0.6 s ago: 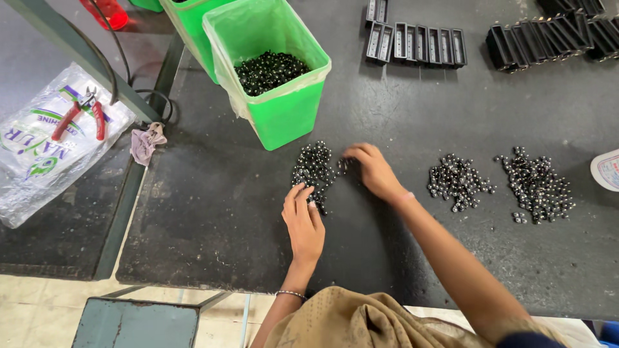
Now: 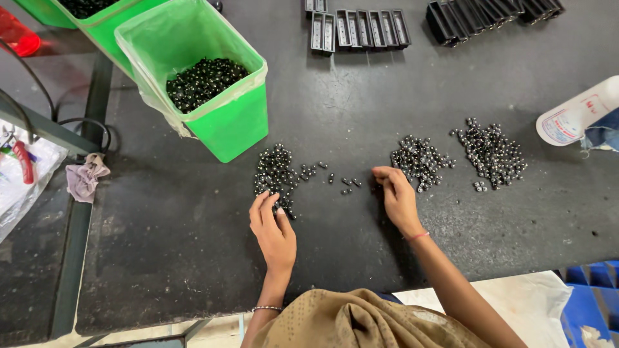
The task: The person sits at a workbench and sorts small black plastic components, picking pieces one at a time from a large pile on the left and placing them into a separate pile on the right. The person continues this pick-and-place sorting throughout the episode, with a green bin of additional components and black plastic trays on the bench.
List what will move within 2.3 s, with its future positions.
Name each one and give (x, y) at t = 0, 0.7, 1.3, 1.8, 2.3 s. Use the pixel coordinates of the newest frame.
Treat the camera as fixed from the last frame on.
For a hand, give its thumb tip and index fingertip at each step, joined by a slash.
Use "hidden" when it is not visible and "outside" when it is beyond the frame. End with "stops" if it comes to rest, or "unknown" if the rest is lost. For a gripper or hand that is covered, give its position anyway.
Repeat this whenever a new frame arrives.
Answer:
small bunch of black plastic components: (380, 182) (374, 183) (379, 183) (367, 197) (355, 212)
right hand: (382, 172)/(372, 164) (371, 179)/(368, 168) (386, 172)/(379, 158) (326, 194)/(327, 185) (320, 183)/(310, 156)

